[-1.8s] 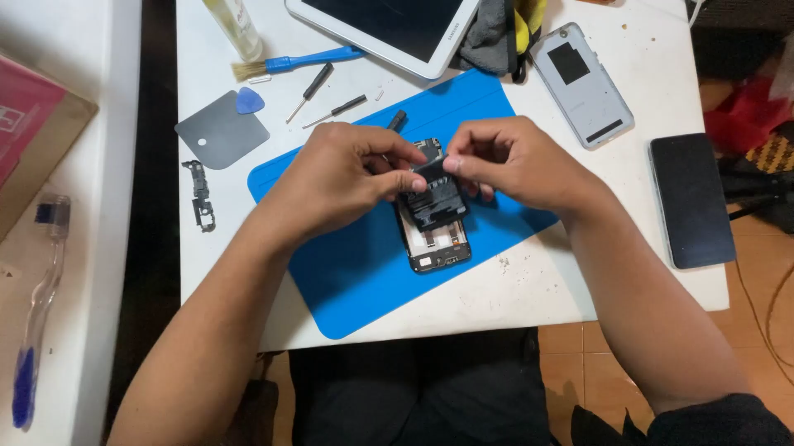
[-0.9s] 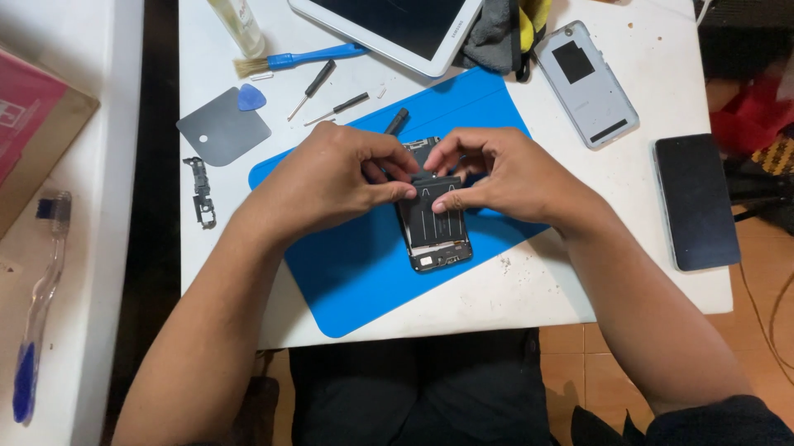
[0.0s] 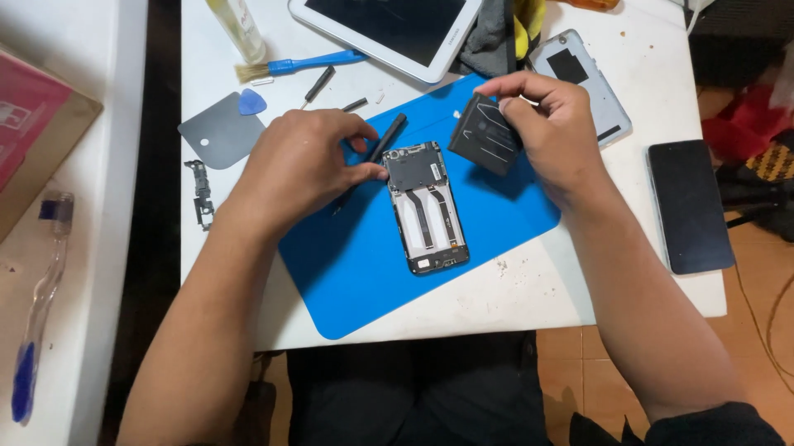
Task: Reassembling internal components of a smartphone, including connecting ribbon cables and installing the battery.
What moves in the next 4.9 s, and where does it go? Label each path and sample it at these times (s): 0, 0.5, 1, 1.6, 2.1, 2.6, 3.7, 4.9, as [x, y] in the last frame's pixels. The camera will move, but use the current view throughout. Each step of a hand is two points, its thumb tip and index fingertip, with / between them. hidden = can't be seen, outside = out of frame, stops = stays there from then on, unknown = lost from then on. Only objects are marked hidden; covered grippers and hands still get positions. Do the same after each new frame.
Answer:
black phone battery: [488, 134] [486, 149] [500, 159] stops
long black precision screwdriver: [373, 157] [389, 102] [428, 125] [428, 125] [451, 142] [461, 140] [457, 154] [426, 137]
left hand: [387, 178]/[376, 139] [400, 114]/[389, 91] [438, 150]/[445, 105] [437, 148]/[443, 100] [451, 166]/[460, 129] [455, 172]/[467, 89] [465, 170]/[476, 121] [449, 142]/[442, 91]
right hand: [504, 101]/[479, 95] [453, 150]/[434, 135] [450, 159]/[433, 146] [461, 149]/[434, 139] [459, 147]/[439, 144] [461, 147]/[449, 154] [453, 146]/[446, 153] [449, 189]/[448, 177]

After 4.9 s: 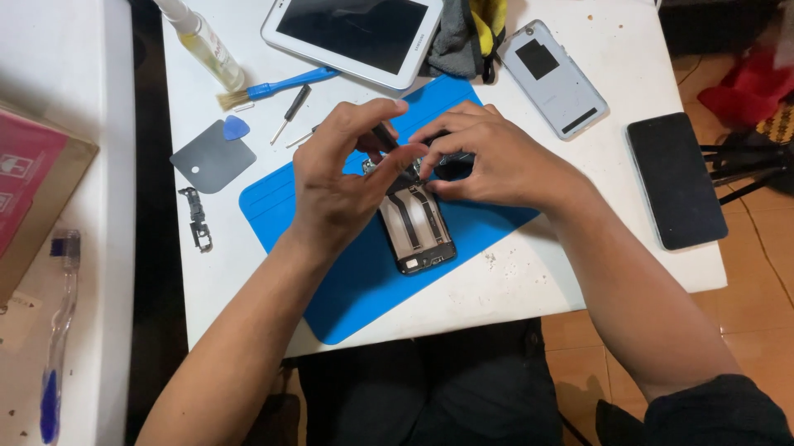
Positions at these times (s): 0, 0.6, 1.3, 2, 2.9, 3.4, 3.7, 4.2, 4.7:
long black precision screwdriver: [390, 144] [383, 127] [359, 125] [376, 133] [361, 128] [370, 129] [377, 134] [393, 143] [394, 145]
left hand: [415, 145]/[397, 99] [412, 145]/[391, 81] [383, 111]/[336, 88] [411, 145]/[378, 93] [384, 117]/[349, 81] [402, 133]/[366, 82] [408, 142]/[375, 90] [416, 156]/[402, 97] [416, 160]/[401, 111]
right hand: [427, 190]/[424, 178] [424, 189]/[425, 180] [425, 184]/[420, 179] [427, 186]/[422, 174] [418, 180]/[420, 176] [425, 175]/[418, 167] stops

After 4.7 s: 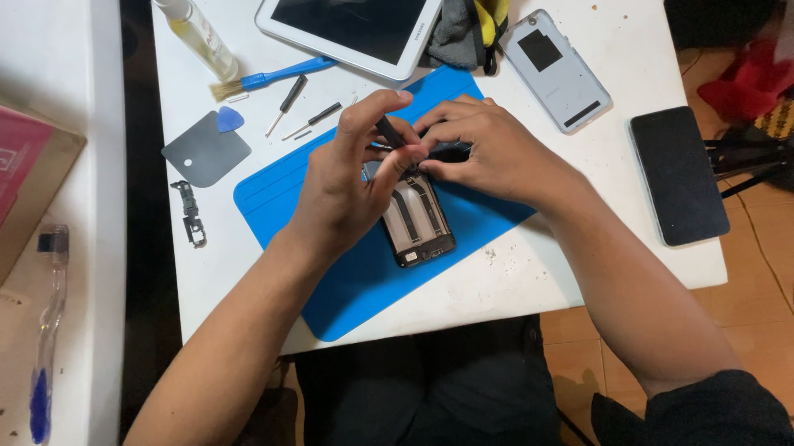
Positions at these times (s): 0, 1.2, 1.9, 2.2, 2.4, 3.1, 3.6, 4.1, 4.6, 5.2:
long black precision screwdriver: [393, 138] [403, 148] [399, 148] [390, 141] [386, 136] [366, 121] [343, 119] [357, 125] [355, 127] [367, 127]
left hand: [416, 154]/[401, 102] [433, 159]/[422, 122] [427, 153]/[419, 107] [426, 152]/[409, 106] [407, 144]/[403, 87] [398, 117]/[361, 76] [364, 97]/[323, 72] [376, 110]/[340, 91] [369, 106]/[335, 91] [393, 126]/[367, 82]
right hand: [422, 168]/[413, 157] [425, 170]/[416, 163] [424, 172]/[431, 172] [422, 176]/[424, 170] [423, 183]/[422, 173] [419, 178]/[424, 174] [423, 168]/[425, 169] [421, 175]/[423, 171] [417, 162]/[418, 163] [420, 170]/[417, 164]

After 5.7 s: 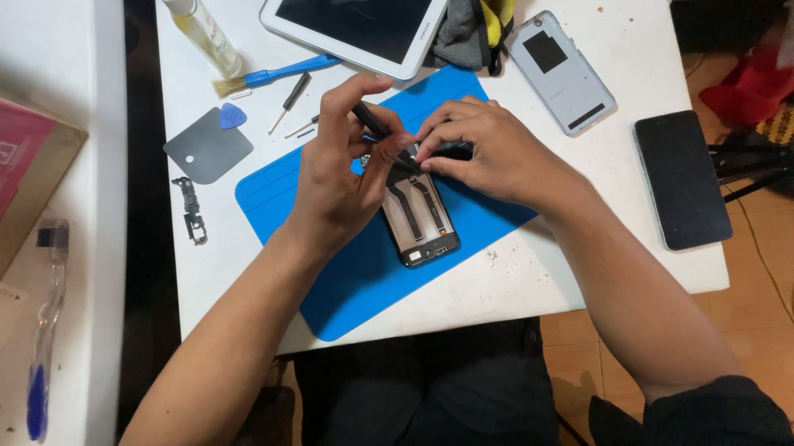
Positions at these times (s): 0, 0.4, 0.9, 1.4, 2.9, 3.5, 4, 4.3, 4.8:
long black precision screwdriver: [381, 133] [384, 135] [388, 136] [407, 142] [370, 125] [367, 119] [392, 133] [408, 137] [392, 148]
left hand: [407, 140]/[384, 86] [408, 140]/[391, 89] [410, 143]/[395, 83] [418, 161]/[421, 94] [401, 120]/[364, 82] [399, 120]/[348, 73] [414, 145]/[385, 94] [420, 154]/[422, 106] [435, 170]/[395, 135]
right hand: [423, 166]/[418, 162] [424, 166]/[419, 162] [424, 166]/[419, 161] [424, 169]/[424, 160] [429, 172]/[424, 168] [432, 171]/[424, 170] [430, 175]/[425, 172] [433, 178]/[428, 172] [430, 172]/[433, 175]

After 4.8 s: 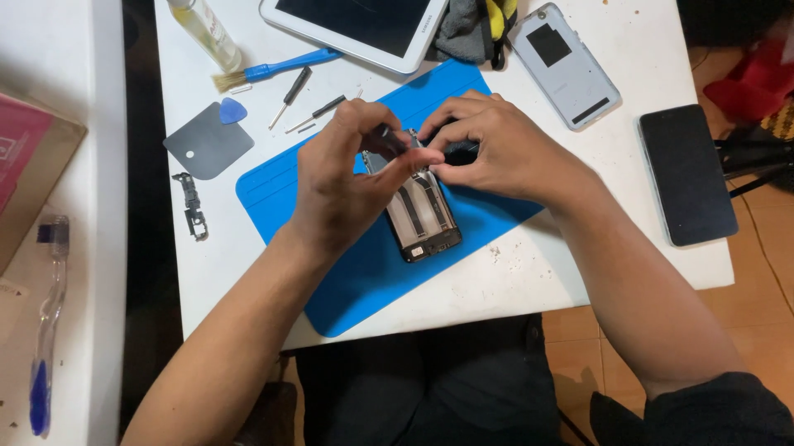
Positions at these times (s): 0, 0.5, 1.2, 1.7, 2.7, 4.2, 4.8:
long black precision screwdriver: [393, 142] [376, 128] [346, 117] [362, 115] [373, 114] [405, 118] [390, 133]
left hand: [437, 164]/[397, 129] [405, 128]/[376, 102] [360, 92]/[328, 70] [383, 109]/[344, 58] [396, 119]/[369, 72] [416, 124]/[410, 70] [424, 130]/[404, 106]
right hand: [432, 167]/[435, 170] [429, 174]/[424, 167] [427, 156]/[421, 154] [432, 163]/[422, 160] [427, 165]/[419, 157] [425, 168]/[419, 144] [423, 163]/[414, 142]

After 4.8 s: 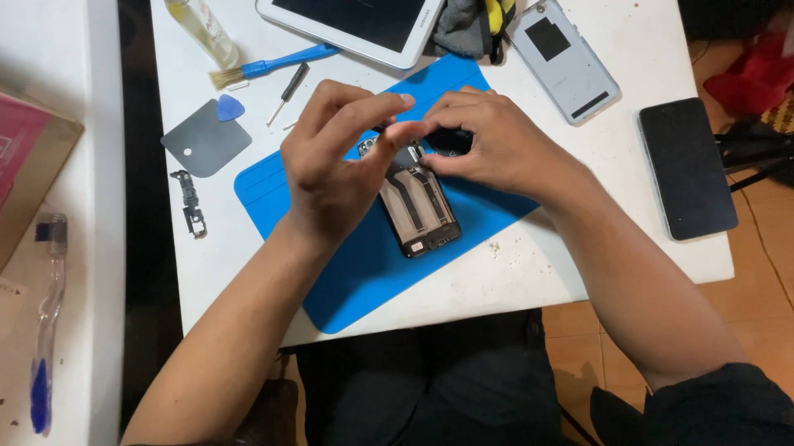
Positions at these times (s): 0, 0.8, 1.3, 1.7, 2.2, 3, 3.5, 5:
long black precision screwdriver: [390, 128] [393, 114] [381, 119] [373, 114] [365, 115] [364, 101] [374, 106] [389, 116]
left hand: [424, 125]/[404, 101] [404, 112]/[389, 53] [412, 118]/[395, 79] [398, 109]/[376, 63] [381, 95]/[356, 53] [395, 113]/[387, 82] [403, 121]/[393, 82] [413, 135]/[385, 60]
right hand: [423, 159]/[414, 137] [422, 154]/[414, 136] [425, 149]/[416, 141] [424, 150]/[417, 140] [414, 143]/[418, 140] [420, 149]/[415, 143] stops

